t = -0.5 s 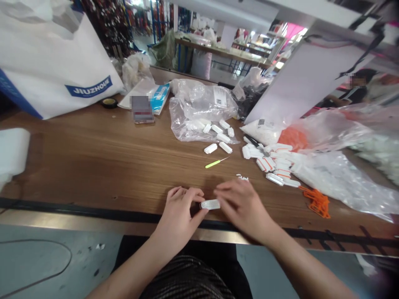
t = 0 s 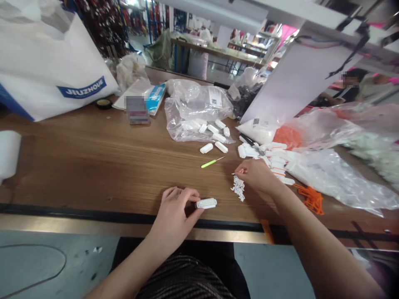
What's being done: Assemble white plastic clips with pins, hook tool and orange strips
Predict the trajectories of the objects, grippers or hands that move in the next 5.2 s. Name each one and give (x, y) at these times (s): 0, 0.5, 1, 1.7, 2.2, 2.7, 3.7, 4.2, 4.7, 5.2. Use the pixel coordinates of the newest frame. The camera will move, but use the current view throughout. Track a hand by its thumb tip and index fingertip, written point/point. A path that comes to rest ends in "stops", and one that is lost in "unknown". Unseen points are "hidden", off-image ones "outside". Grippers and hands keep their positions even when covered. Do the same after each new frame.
small white pin: hidden (238, 173) (236, 173) (199, 203) hidden hidden hidden hidden hidden hidden
small white pin: hidden hidden hidden hidden hidden hidden (233, 174) (229, 174) (203, 202) hidden
right hand: (239, 173)/(236, 176) (242, 171)/(239, 174) (240, 173)/(238, 175) (202, 203)/(203, 207) (203, 208)/(198, 211) (241, 174)/(239, 176) (237, 171)/(235, 174) (231, 176)/(231, 180) (203, 201)/(206, 206) (205, 205)/(205, 212)

